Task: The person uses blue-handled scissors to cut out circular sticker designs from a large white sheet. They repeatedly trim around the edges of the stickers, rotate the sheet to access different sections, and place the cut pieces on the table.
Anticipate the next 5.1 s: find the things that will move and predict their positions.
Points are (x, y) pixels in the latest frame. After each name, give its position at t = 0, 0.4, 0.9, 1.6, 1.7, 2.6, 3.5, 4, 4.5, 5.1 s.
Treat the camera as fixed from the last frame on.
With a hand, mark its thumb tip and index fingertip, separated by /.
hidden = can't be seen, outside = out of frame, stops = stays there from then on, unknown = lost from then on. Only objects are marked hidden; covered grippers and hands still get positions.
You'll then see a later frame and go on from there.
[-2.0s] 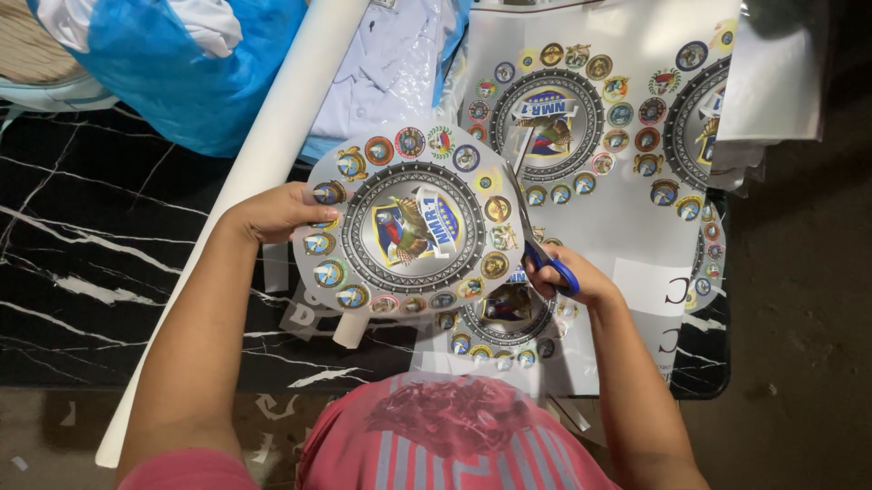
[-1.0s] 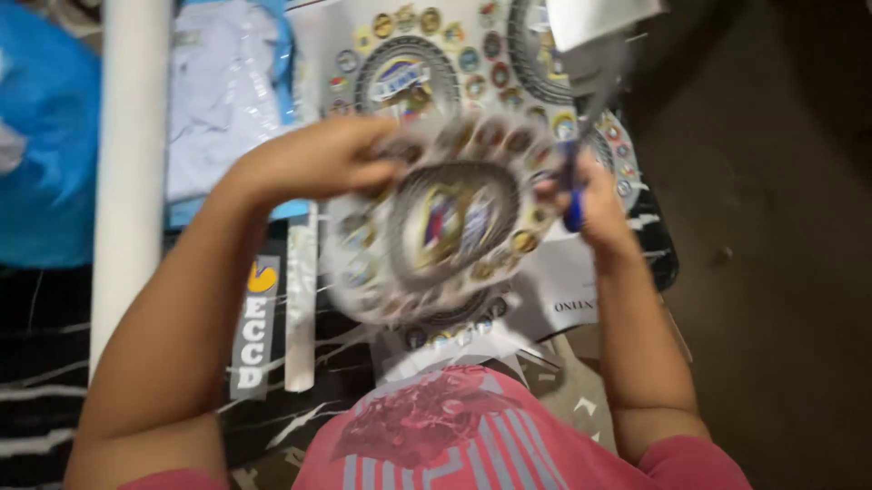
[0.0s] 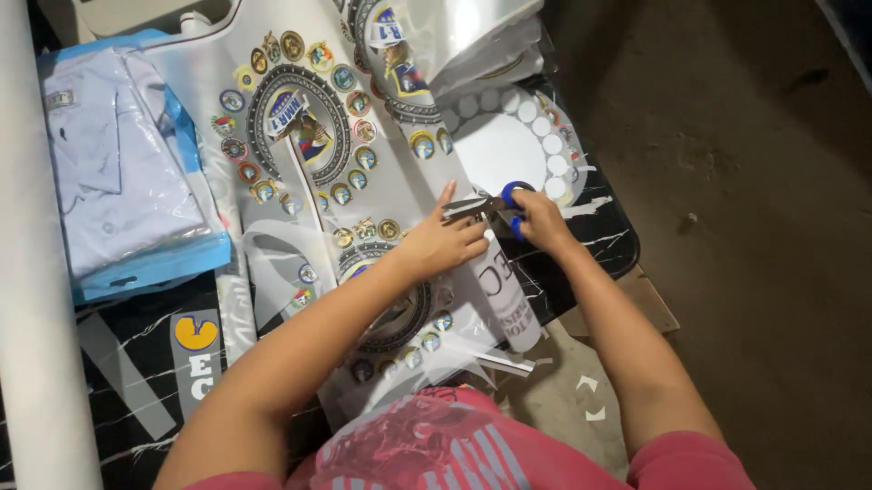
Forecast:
blue-handled scissors: (496, 206) (502, 207) (532, 191) (536, 174) (546, 162) (641, 138) (491, 132) (609, 114) (532, 58) (346, 117)
large white printed sticker sheet: (381, 197) (373, 195) (376, 201) (401, 183) (406, 180) (469, 137) (341, 165) (335, 102) (279, 123) (268, 136)
left hand: (472, 246)/(474, 243) (445, 264)/(452, 256) (453, 261)/(471, 251) (364, 294)/(349, 260) (348, 291)/(326, 258) (372, 190)/(329, 175) (173, 214)/(171, 195) (27, 264)/outside outside (1, 248)/outside
right hand: (516, 217)/(513, 203) (523, 227)/(525, 216) (508, 214)/(515, 196) (510, 191)/(524, 182) (519, 183)/(532, 169) (577, 140)/(591, 126) (472, 147)/(482, 137) (586, 103)/(593, 116) (461, 29)/(479, 3) (335, 155)/(355, 126)

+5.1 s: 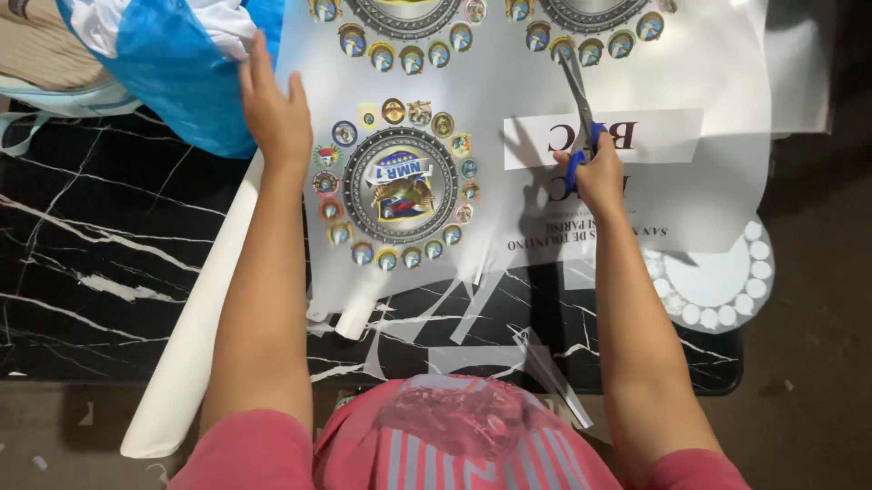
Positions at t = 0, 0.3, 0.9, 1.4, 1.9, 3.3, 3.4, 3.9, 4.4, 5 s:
blue-handled scissors: (586, 129) (607, 137) (656, 266) (596, 327) (518, 315) (510, 291) (509, 291) (508, 272) (512, 245) (510, 226)
large white printed sticker sheet: (518, 109) (523, 109) (515, 106) (514, 116) (519, 122) (529, 134) (529, 134) (528, 138) (529, 140) (532, 150)
left hand: (297, 79)/(266, 38) (458, 273)/(458, 269) (446, 271)/(447, 270) (455, 258)/(456, 256) (460, 268)/(463, 265) (481, 294)/(486, 299) (480, 295)/(484, 300) (479, 305)/(483, 312) (483, 321)/(482, 331) (479, 341)/(482, 345)
right hand: (554, 154)/(584, 140) (577, 151)/(601, 137) (635, 272)/(663, 276) (574, 326)/(579, 325) (525, 327)/(508, 346) (505, 299)/(497, 316) (503, 299)/(495, 315) (507, 276)/(493, 296) (510, 252)/(498, 273) (513, 237)/(504, 253)

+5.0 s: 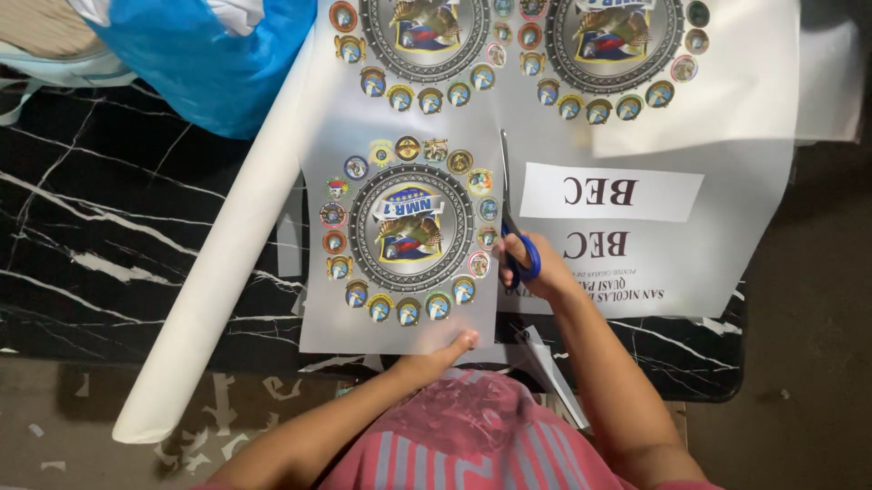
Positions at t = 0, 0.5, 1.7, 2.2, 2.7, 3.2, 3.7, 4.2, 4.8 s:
blue-handled scissors: (510, 225) (515, 215) (537, 206) (498, 210) (486, 201) (474, 188) (470, 173) (464, 153) (481, 148)
large white printed sticker sheet: (538, 150) (541, 160) (519, 180) (505, 176) (499, 171) (501, 172) (511, 171) (527, 177) (577, 188)
left hand: (471, 338)/(474, 342) (443, 360)/(445, 337) (300, 338)/(303, 324) (230, 307)/(236, 278) (206, 291)/(203, 253) (199, 279)/(197, 235) (198, 276)/(193, 224) (205, 270)/(200, 224) (227, 269)/(233, 229)
right hand: (512, 235)/(501, 251) (529, 234)/(512, 249) (572, 232)/(546, 231) (532, 231)/(506, 235) (515, 222)/(500, 228) (501, 218)/(488, 221) (495, 205)/(481, 206) (488, 186)/(469, 189) (510, 169)/(471, 171)

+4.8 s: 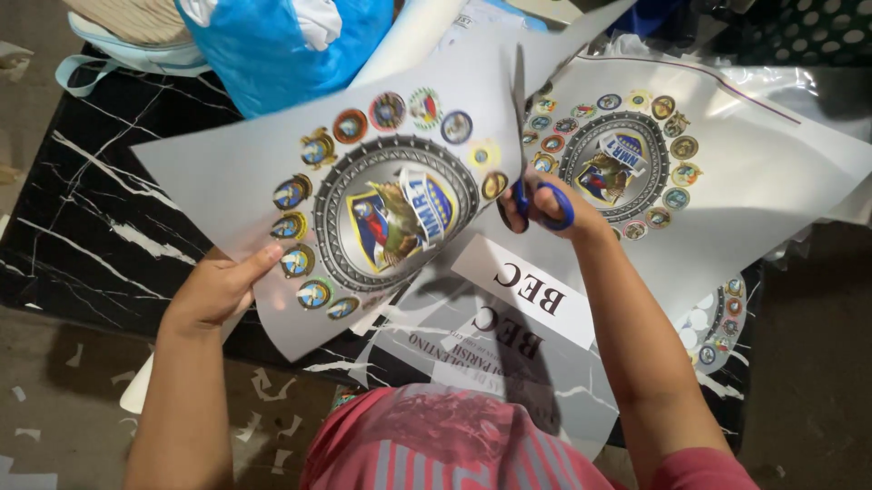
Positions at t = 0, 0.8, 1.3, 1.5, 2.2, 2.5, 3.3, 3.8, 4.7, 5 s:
blue-handled scissors: (525, 174) (523, 161) (649, 199) (643, 208) (582, 302) (554, 299) (557, 287) (562, 283) (561, 286) (553, 290)
large white printed sticker sheet: (613, 218) (630, 226) (677, 235) stops
round NMR 1 sticker cutout: hidden (376, 228) (497, 176) (505, 174) (508, 196) (515, 194) (499, 194) (493, 197) (478, 203) (467, 197)
left hand: (277, 249)/(286, 215) (255, 251)/(268, 229) (319, 164)/(392, 170) (406, 199)/(454, 204) (455, 217)/(461, 217) (458, 214)/(467, 200) (448, 228)/(450, 222) (438, 227)/(442, 223) (423, 225)/(428, 221) (414, 215)/(416, 213)
right hand: (550, 195)/(510, 195) (536, 196)/(506, 179) (603, 200)/(608, 190) (603, 211)/(612, 203) (573, 304)/(554, 307) (563, 319)/(524, 312) (567, 299)/(535, 308) (571, 297)/(538, 304) (557, 302)/(546, 313) (549, 305)/(542, 318)

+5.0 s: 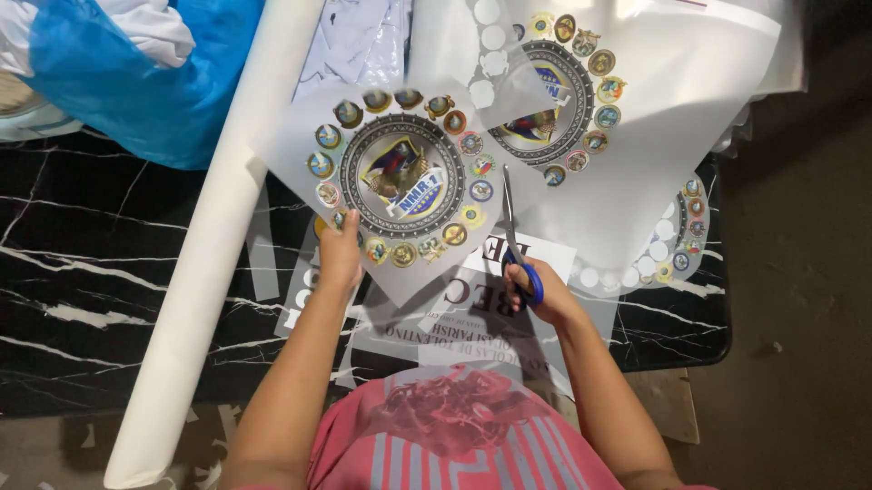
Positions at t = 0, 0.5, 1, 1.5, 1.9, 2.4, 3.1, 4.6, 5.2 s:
blue-handled scissors: (514, 248) (510, 246) (513, 248) (512, 250) (508, 254) (514, 254) (528, 261) (528, 245) (518, 256)
round NMR 1 sticker cutout: (403, 177) (401, 184) (406, 191) (405, 201) (402, 208) (397, 213) (393, 238) (429, 204) (423, 202)
left hand: (355, 212)/(357, 209) (346, 209)/(346, 209) (346, 210)/(350, 206) (340, 211)/(343, 208) (336, 213)/(340, 211) (327, 207)/(331, 206) (328, 220)/(337, 216) (257, 203)/(337, 194) (355, 235)/(350, 226)
right hand: (512, 266)/(511, 278) (520, 264)/(506, 278) (523, 266)/(505, 277) (524, 270)/(503, 279) (516, 275)/(501, 282) (517, 283)/(517, 288) (546, 289)/(530, 289) (532, 265)/(524, 273) (517, 267)/(507, 277)

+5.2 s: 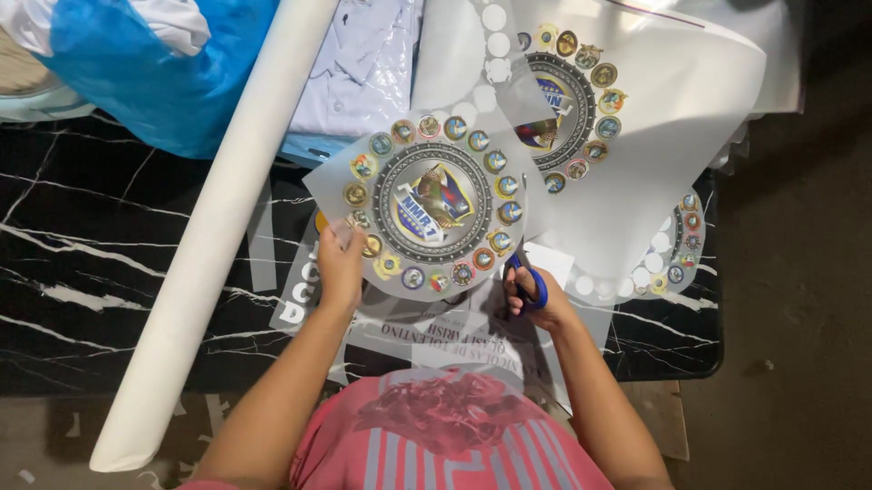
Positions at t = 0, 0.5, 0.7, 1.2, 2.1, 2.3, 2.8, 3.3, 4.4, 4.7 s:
blue-handled scissors: (523, 259) (508, 255) (516, 248) (520, 255) (523, 255) (525, 262) (536, 268) (542, 266) (544, 247) (534, 209)
round NMR 1 sticker cutout: (432, 201) (405, 183) (412, 187) (404, 187) (398, 205) (396, 214) (391, 222) (397, 230) (398, 235) (423, 234)
left hand: (363, 230)/(358, 221) (331, 208)/(335, 208) (331, 204)/(335, 200) (320, 199)/(327, 196) (314, 198)/(320, 190) (310, 196)/(319, 190) (313, 201)/(324, 192) (322, 204)/(335, 195) (342, 194)/(356, 188) (342, 136)/(390, 155)
right hand: (522, 269)/(511, 279) (516, 278)/(501, 285) (529, 268)/(501, 275) (524, 282)/(514, 284) (530, 286)/(519, 285) (530, 294)/(523, 289) (545, 302)/(538, 296) (558, 303)/(551, 297) (550, 280)/(535, 271) (508, 224)/(516, 221)

